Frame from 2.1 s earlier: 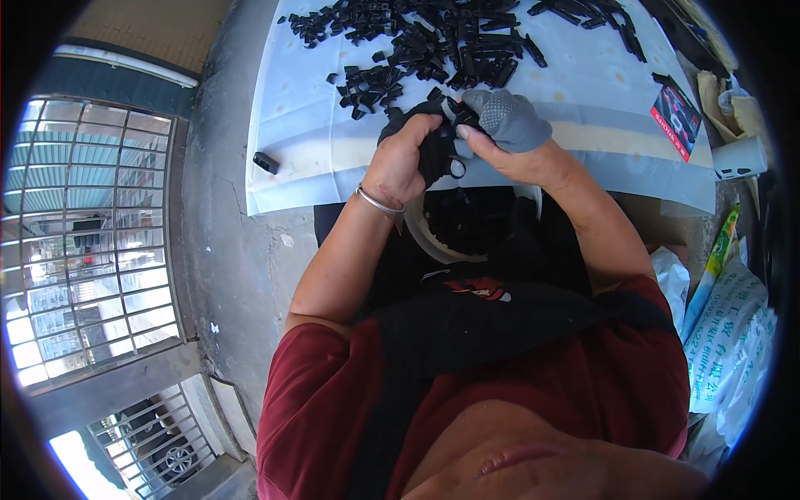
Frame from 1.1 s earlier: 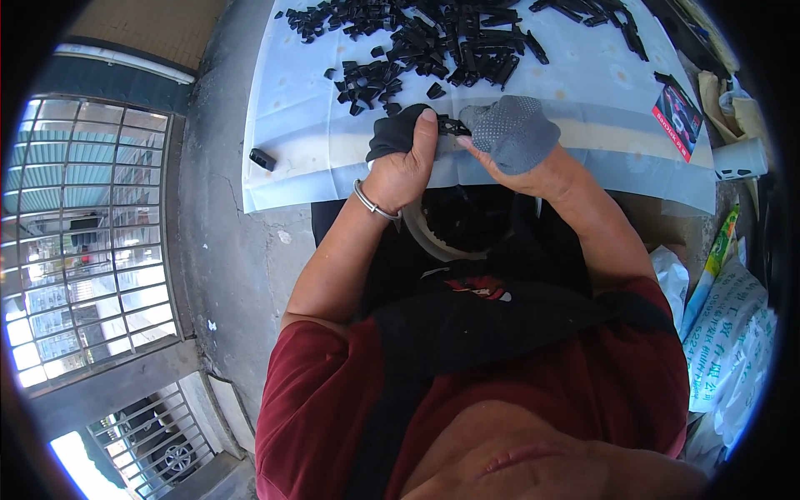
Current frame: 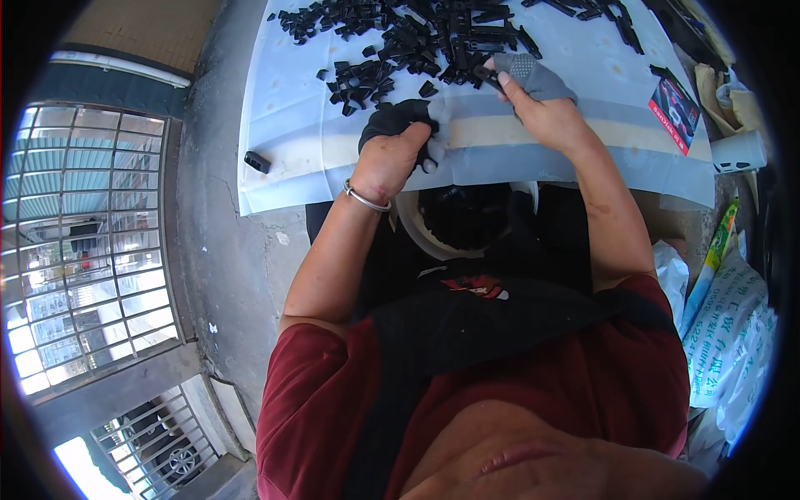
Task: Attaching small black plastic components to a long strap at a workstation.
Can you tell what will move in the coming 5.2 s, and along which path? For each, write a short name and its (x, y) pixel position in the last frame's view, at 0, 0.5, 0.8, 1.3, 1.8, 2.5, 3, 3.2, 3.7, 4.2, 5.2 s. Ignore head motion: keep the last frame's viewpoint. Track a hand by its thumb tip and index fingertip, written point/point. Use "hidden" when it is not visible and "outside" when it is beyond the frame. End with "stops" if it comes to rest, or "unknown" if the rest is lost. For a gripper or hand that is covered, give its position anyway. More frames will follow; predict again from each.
long black plastic piece: (491, 77) (451, 163) (439, 129) (452, 133) hidden hidden hidden hidden hidden hidden hidden
long black plastic piece: hidden hidden hidden hidden hidden (446, 128) (451, 125) (453, 123) (440, 155) hidden hidden
long black plastic piece: hidden hidden hidden hidden hidden hidden hidden hidden hidden (482, 49) (440, 117)
small black plastic clip: (428, 89) (428, 89) (428, 89) (428, 89) (431, 87) (428, 106) (426, 121) (429, 121) hidden hidden hidden
left hand: (427, 129)/(435, 118) (454, 166)/(462, 147) (427, 119)/(442, 122) (430, 111)/(438, 135) (430, 93)/(419, 93) (441, 132)/(422, 115) (406, 111)/(433, 133) (411, 113)/(431, 137) (419, 139)/(411, 147) (400, 114)/(389, 94) (415, 121)/(431, 129)
right hand: (498, 81)/(493, 63) (460, 178)/(442, 145) (444, 142)/(446, 117) (460, 153)/(468, 132) (481, 78)/(491, 64) (457, 136)/(454, 115) (463, 138)/(471, 123) (464, 140)/(476, 122) (449, 148)/(453, 126) (487, 64)/(487, 42) (442, 142)/(447, 115)

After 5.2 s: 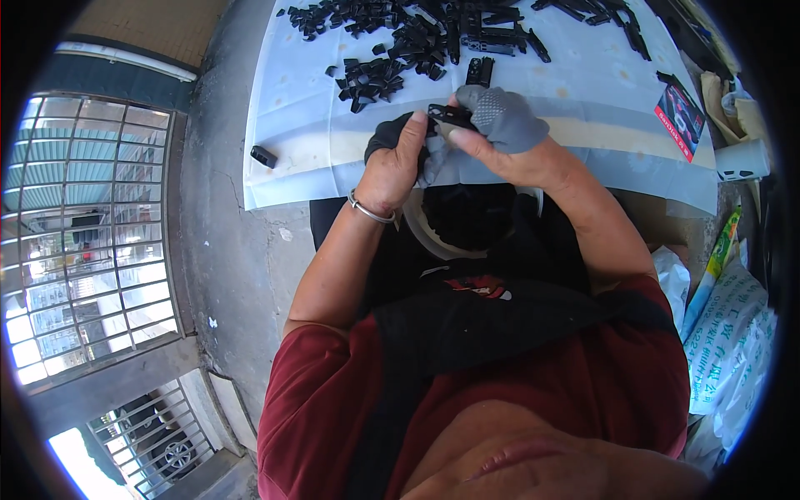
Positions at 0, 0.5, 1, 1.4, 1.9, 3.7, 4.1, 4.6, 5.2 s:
long black plastic piece: (450, 116) (450, 133) hidden hidden hidden hidden hidden hidden hidden
long black plastic piece: (486, 72) (486, 72) (488, 80) (489, 86) (459, 118) hidden hidden hidden hidden
long black plastic piece: hidden hidden hidden hidden hidden hidden hidden (509, 38) (441, 153)
left hand: (424, 120)/(440, 128) (425, 113)/(434, 144) (371, 103)/(355, 90) (388, 94)/(378, 84) (446, 143)/(433, 126) (404, 94)/(402, 86) (394, 103)/(396, 92) (387, 110)/(390, 96) (422, 141)/(432, 136)
right hand: (451, 141)/(456, 115) (459, 144)/(469, 133) (489, 94)/(487, 77) (515, 93)/(509, 78) (469, 133)/(468, 105) (464, 98)/(464, 78) (549, 32)/(556, 26) (506, 62)/(505, 37) (451, 158)/(437, 133)

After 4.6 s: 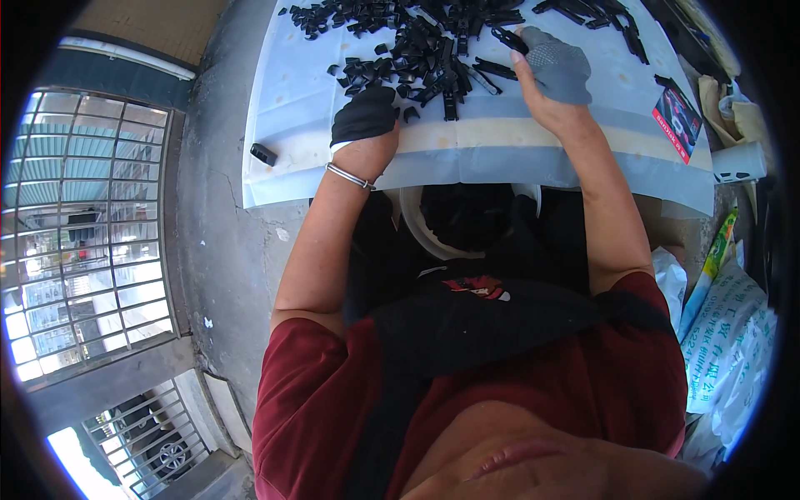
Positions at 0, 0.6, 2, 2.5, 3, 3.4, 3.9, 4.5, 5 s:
long black plastic piece: (510, 40) (442, 152) (451, 157) hidden hidden hidden hidden hidden hidden
long black plastic piece: hidden hidden hidden hidden hidden (438, 151) (437, 129) (444, 144) hidden
left hand: (388, 109)/(391, 95) (424, 140)/(433, 135) (416, 137)/(404, 138) (393, 117)/(396, 102) (398, 127)/(390, 110) (428, 158)/(411, 117) (421, 135)/(432, 126) (418, 130)/(430, 157) (409, 102)/(395, 95)
right hand: (507, 63)/(507, 39) (452, 158)/(438, 132) (453, 137)/(457, 122) (470, 89)/(471, 74) (463, 93)/(450, 69) (450, 158)/(442, 137) (438, 156)/(436, 124) (453, 161)/(453, 134) (450, 100)/(463, 91)

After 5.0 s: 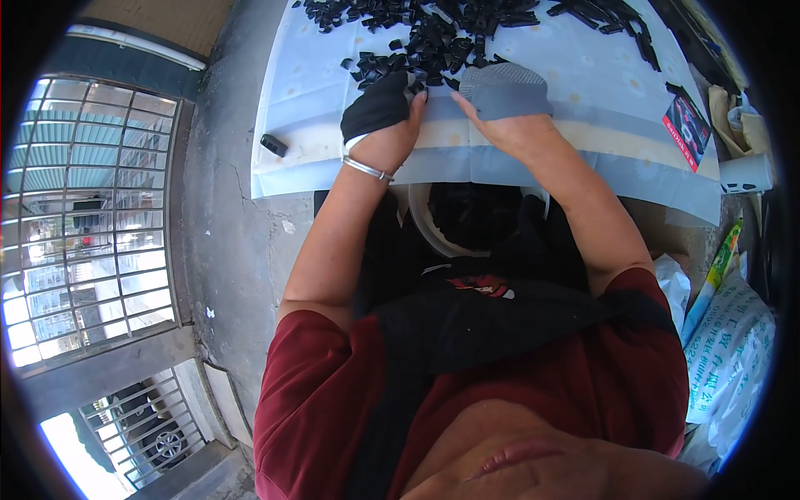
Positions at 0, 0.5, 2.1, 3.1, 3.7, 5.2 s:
long black plastic piece: (454, 84) (453, 126) (513, 168) hidden hidden hidden
left hand: (421, 98)/(407, 91) (434, 136)/(415, 107) (433, 99)/(421, 95) (448, 141)/(454, 134) (427, 116)/(435, 144) (421, 132)/(411, 115)
right hand: (462, 98)/(475, 90) (462, 132)/(454, 108) (495, 80)/(508, 75) (458, 158)/(452, 129) (472, 148)/(473, 125) (492, 91)/(490, 73)

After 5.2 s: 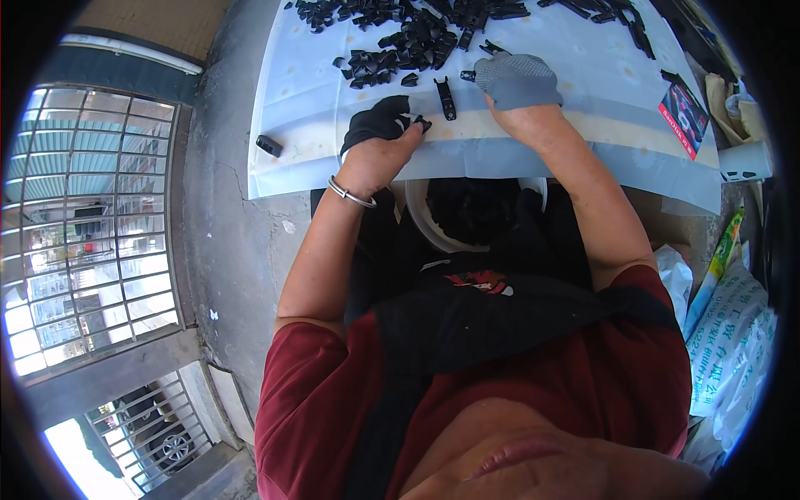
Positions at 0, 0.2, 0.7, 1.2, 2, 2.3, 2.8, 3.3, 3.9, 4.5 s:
long black plastic piece: (470, 76) (447, 120) (450, 125) (443, 143) hidden hidden hidden hidden hidden hidden
long black plastic piece: (446, 99) (446, 99) (446, 99) (446, 99) (454, 98) (443, 121) (455, 112) (454, 125) (437, 149) hidden
long black plastic piece: (492, 49) (492, 49) (492, 49) (492, 49) (492, 49) (492, 49) (492, 49) (492, 49) (492, 49) (497, 71)
small black plastic clip: (422, 124) (438, 133) (426, 123) hidden hidden hidden hidden hidden hidden hidden
small black plastic clip: (410, 79) (410, 79) (410, 79) (410, 79) (423, 109) (435, 132) (425, 121) (429, 121) hidden hidden
left hand: (415, 128)/(405, 111) (430, 134)/(425, 109) (405, 108)/(433, 135) (430, 130)/(433, 149) (418, 110)/(410, 103) (432, 132)/(428, 125) (405, 108)/(432, 136) (411, 106)/(433, 137) (429, 135)/(432, 151) (406, 91)/(409, 80)
right hand: (486, 85)/(483, 66) (454, 134)/(441, 110) (459, 135)/(456, 115) (449, 158)/(448, 137) (463, 106)/(461, 87) (459, 133)/(446, 105) (467, 131)/(465, 110) (467, 137)/(471, 123) (452, 160)/(450, 136) (525, 76)/(499, 60)

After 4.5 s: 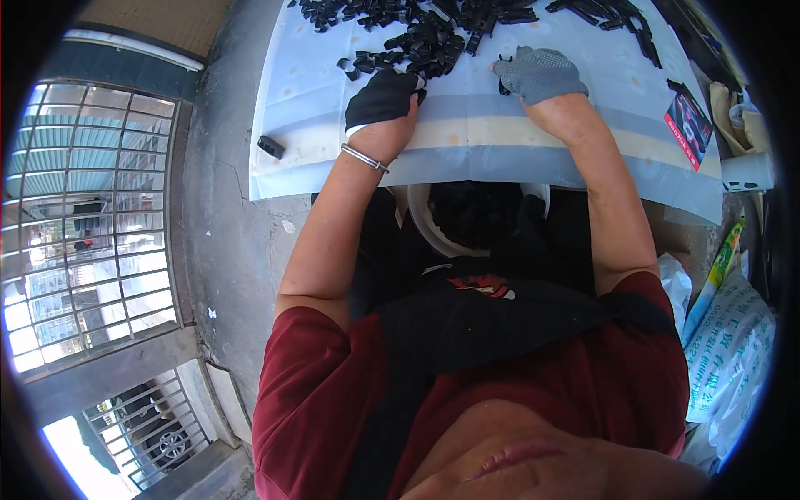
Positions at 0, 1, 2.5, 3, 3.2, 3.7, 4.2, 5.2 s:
long black plastic piece: hidden (498, 88) (498, 88) (474, 98) (468, 113) (444, 132) (456, 137) (453, 145)
small black plastic clip: hidden hidden (400, 104) (416, 115) (441, 136) (443, 135) (444, 133) (432, 141)
left hand: (410, 95)/(413, 83) (424, 105)/(421, 93) (404, 119)/(403, 120) (416, 114)/(405, 101) (431, 133)/(418, 112) (429, 122)/(447, 124) (436, 123)/(443, 150) (413, 128)/(431, 157)
right hand: (530, 81)/(504, 65) (494, 39)/(489, 18) (468, 156)/(472, 134) (498, 105)/(490, 98) (485, 116)/(482, 95) (448, 150)/(452, 128) (476, 148)/(473, 126) (466, 157)/(468, 134)

